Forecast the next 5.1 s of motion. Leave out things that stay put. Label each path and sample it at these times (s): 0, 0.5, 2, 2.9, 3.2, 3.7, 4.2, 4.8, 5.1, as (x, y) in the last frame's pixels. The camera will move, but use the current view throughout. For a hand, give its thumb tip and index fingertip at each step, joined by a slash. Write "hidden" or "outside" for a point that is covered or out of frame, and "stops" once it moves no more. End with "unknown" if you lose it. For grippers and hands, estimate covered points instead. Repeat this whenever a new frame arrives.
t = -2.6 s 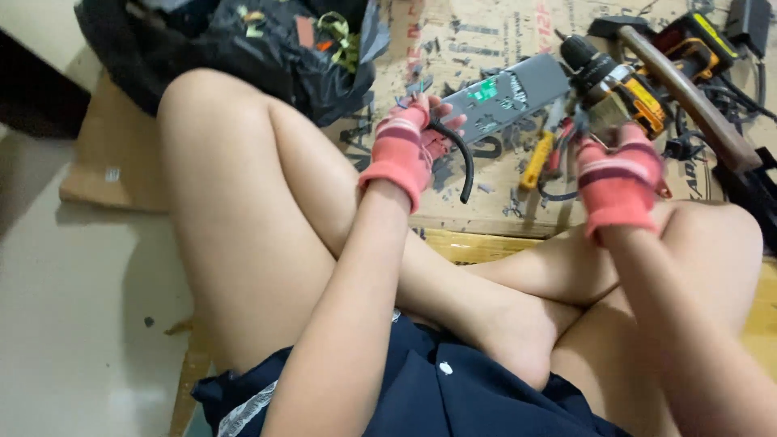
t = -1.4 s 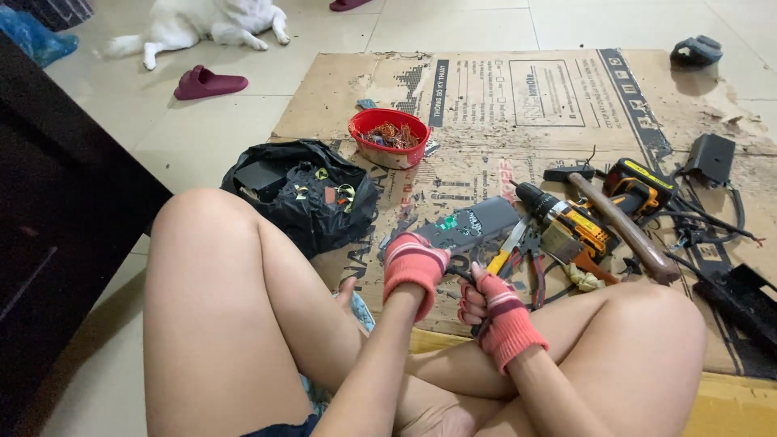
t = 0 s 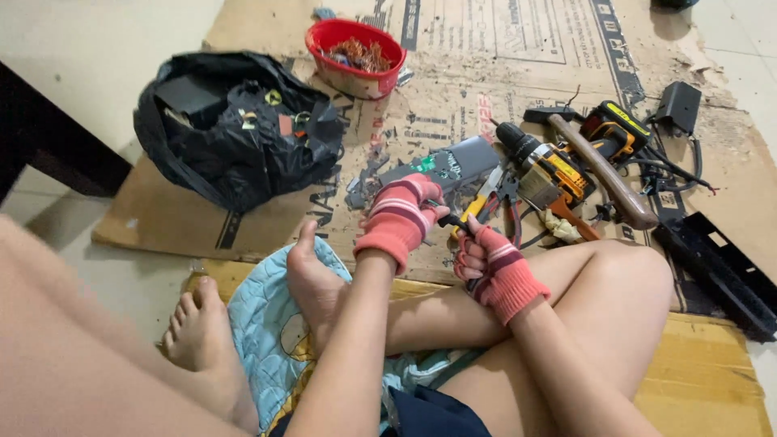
short black cable: (452, 220) (455, 190) (430, 189) (419, 202) (428, 202) (451, 206) (449, 211) (450, 225) hidden
left hand: (444, 210)/(445, 203) (442, 183)/(447, 177) (408, 196)/(405, 188) (433, 187)/(430, 185) (425, 188)/(422, 188) (438, 201)/(436, 200) (447, 207)/(448, 207) (391, 196)/(388, 196) (379, 207)/(388, 183)
right hand: (471, 216)/(464, 234) (469, 193)/(464, 205) (433, 188)/(428, 204) (421, 200)/(431, 216) (436, 202)/(443, 219) (469, 208)/(470, 229) (464, 211)/(465, 232) (469, 227)/(475, 235) (589, 158)/(561, 145)

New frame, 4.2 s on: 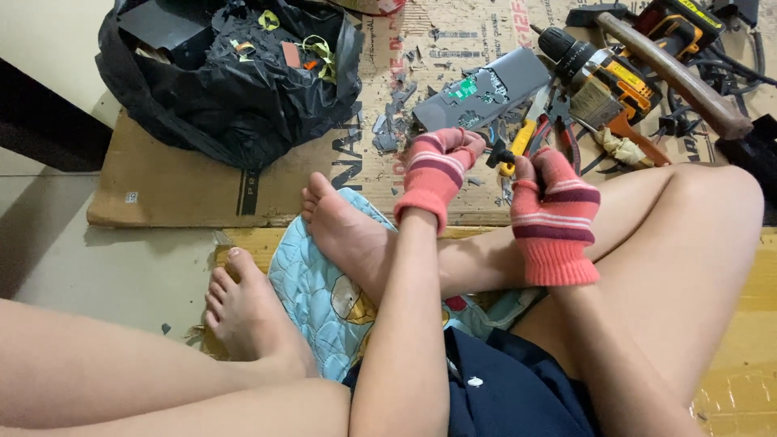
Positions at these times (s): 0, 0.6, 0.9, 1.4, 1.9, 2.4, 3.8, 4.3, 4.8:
short black cable: (501, 155) (489, 169) hidden hidden hidden hidden hidden hidden hidden
gray electronic block with exposed green circuit board: (483, 95) (483, 95) (483, 95) (483, 95) (483, 95) (483, 95) (493, 110) (476, 108) (445, 105)
yellow-handled knife: (526, 130) (526, 130) (526, 130) (526, 130) (526, 130) (526, 130) (526, 130) (538, 113) hidden
left hand: (483, 146)/(481, 146) (413, 137)/(408, 135) (401, 150)/(409, 121) (367, 195)/(374, 186) (362, 176)/(362, 171) (376, 165)/(379, 149) (449, 145)/(410, 95) (444, 149)/(409, 98) (414, 98)/(424, 120)
right hand: (522, 154)/(522, 180) (514, 171)/(518, 179) (669, 77)/(625, 62) (491, 170)/(482, 169) (438, 251)/(447, 247) (424, 264)/(433, 257) (500, 169)/(499, 172) (491, 154)/(530, 120) (497, 146)/(512, 130)

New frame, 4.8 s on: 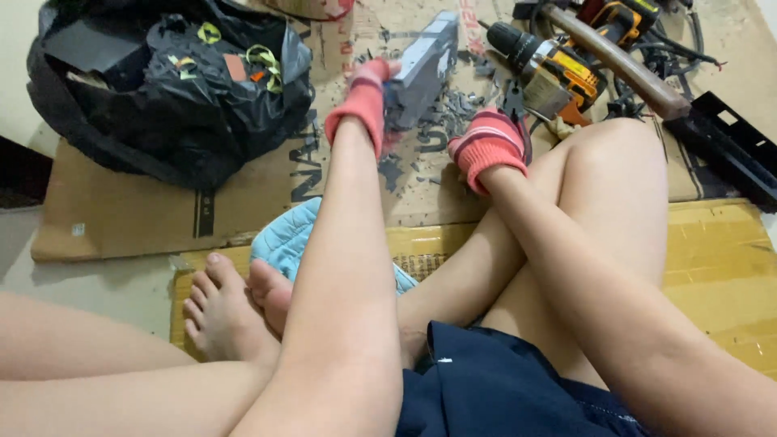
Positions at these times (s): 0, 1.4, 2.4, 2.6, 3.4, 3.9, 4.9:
gray electronic block with exposed green circuit board: (419, 70) (376, 60) (402, 99) (402, 98) (383, 102) (391, 100) (381, 100)
yellow-handled knife: hidden (418, 113) (404, 111) (403, 106) (416, 83) (410, 92) (394, 78)
left hand: (385, 76)/(397, 98) (335, 52)/(408, 94) (396, 123)/(356, 118) (396, 129)/(369, 118) (382, 125)/(368, 121) stops
right hand: (470, 119)/(483, 103) (402, 42)/(413, 64) (396, 113)/(400, 123) (399, 108)/(413, 125) (437, 84)/(436, 94) (431, 95)/(434, 111) (414, 77)/(426, 104)

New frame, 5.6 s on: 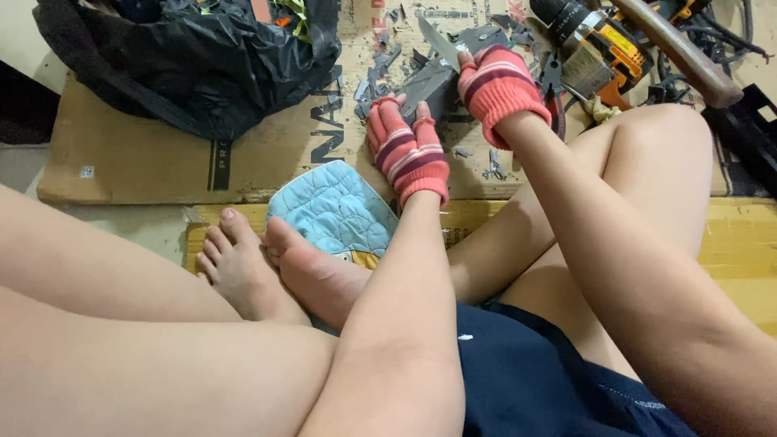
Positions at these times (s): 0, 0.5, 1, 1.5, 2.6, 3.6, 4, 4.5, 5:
yellow-handled knife: (456, 62) (455, 68) (444, 68) (489, 48) (459, 46) (447, 73) (444, 75) (442, 80) (438, 77)
right hand: (466, 59)/(477, 82) (464, 74)/(468, 98) (449, 73)/(461, 107) (477, 60)/(486, 80) (453, 56)/(463, 87) (454, 76)/(462, 100) (451, 77)/(460, 107) (445, 79)/(455, 109) (442, 93)/(455, 106)

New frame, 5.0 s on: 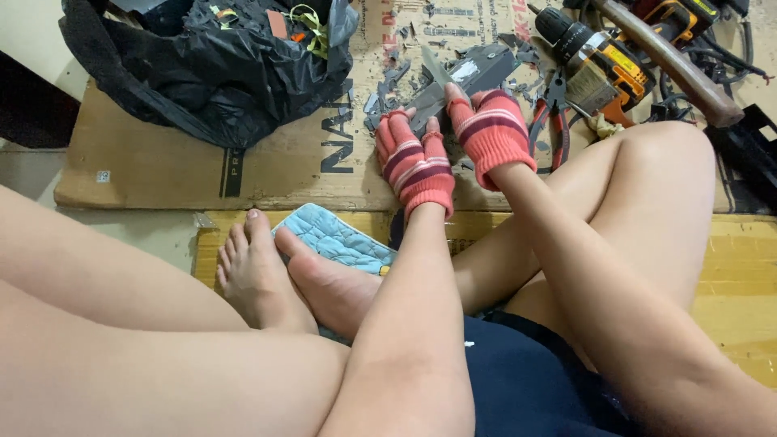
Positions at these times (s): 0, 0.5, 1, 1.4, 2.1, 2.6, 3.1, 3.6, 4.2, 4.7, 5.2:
yellow-handled knife: (447, 85) (467, 70) (474, 70) (460, 72) (451, 93) (455, 75) (446, 88) (443, 94) (451, 93) (541, 62) (464, 97)
left hand: (434, 121)/(414, 115) (435, 122)/(416, 115) (432, 118)/(413, 109) (432, 116)/(412, 111) (433, 120)/(412, 114) (432, 118)/(412, 108) (429, 120)/(400, 107) (432, 121)/(399, 110) (434, 127)/(405, 114) (439, 119)/(413, 109) (440, 119)/(411, 105)
right hand: (450, 101)/(463, 114) (466, 78)/(475, 107) (486, 71)/(488, 92) (470, 72)/(482, 101) (454, 96)/(468, 117) (465, 76)/(471, 103) (456, 89)/(462, 118) (445, 100)/(459, 121) (441, 102)/(453, 116) (507, 68)/(534, 67) (458, 105)/(456, 134)

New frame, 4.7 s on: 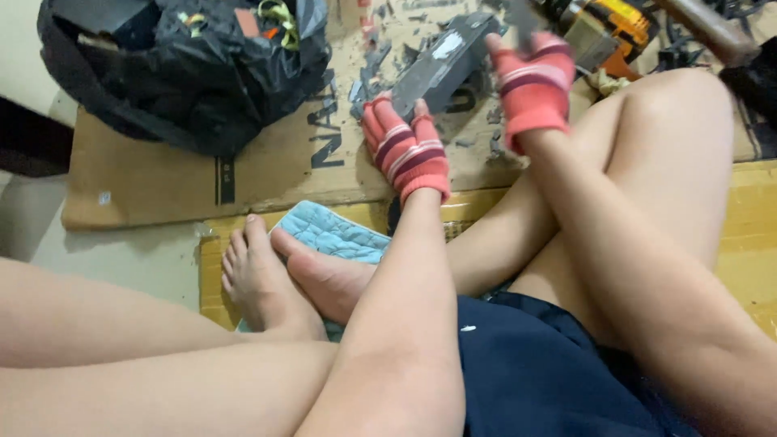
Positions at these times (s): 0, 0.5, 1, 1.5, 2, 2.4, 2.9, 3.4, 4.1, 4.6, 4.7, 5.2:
yellow-handled knife: (524, 30) (447, 78) (431, 82) (427, 90) (426, 85) (422, 86) (442, 84) (455, 64) (435, 79) (429, 81) (428, 83) (424, 91)
left hand: (421, 107)/(392, 99) (424, 106)/(391, 94) (415, 110)/(380, 99) (414, 109)/(380, 100) (415, 112)/(384, 104) (422, 124)/(383, 106) (422, 116)/(386, 103) (414, 116)/(385, 107) (416, 113)/(385, 103) stops
right hand: (488, 43)/(518, 36) (441, 89)/(444, 119) (435, 87)/(447, 113) (435, 90)/(442, 122) (426, 84)/(426, 120) (411, 105)/(434, 114) (430, 94)/(443, 125) (464, 61)/(467, 97) (444, 71)/(457, 108) (434, 76)/(450, 106) (435, 81)/(449, 110) (437, 91)/(449, 120)

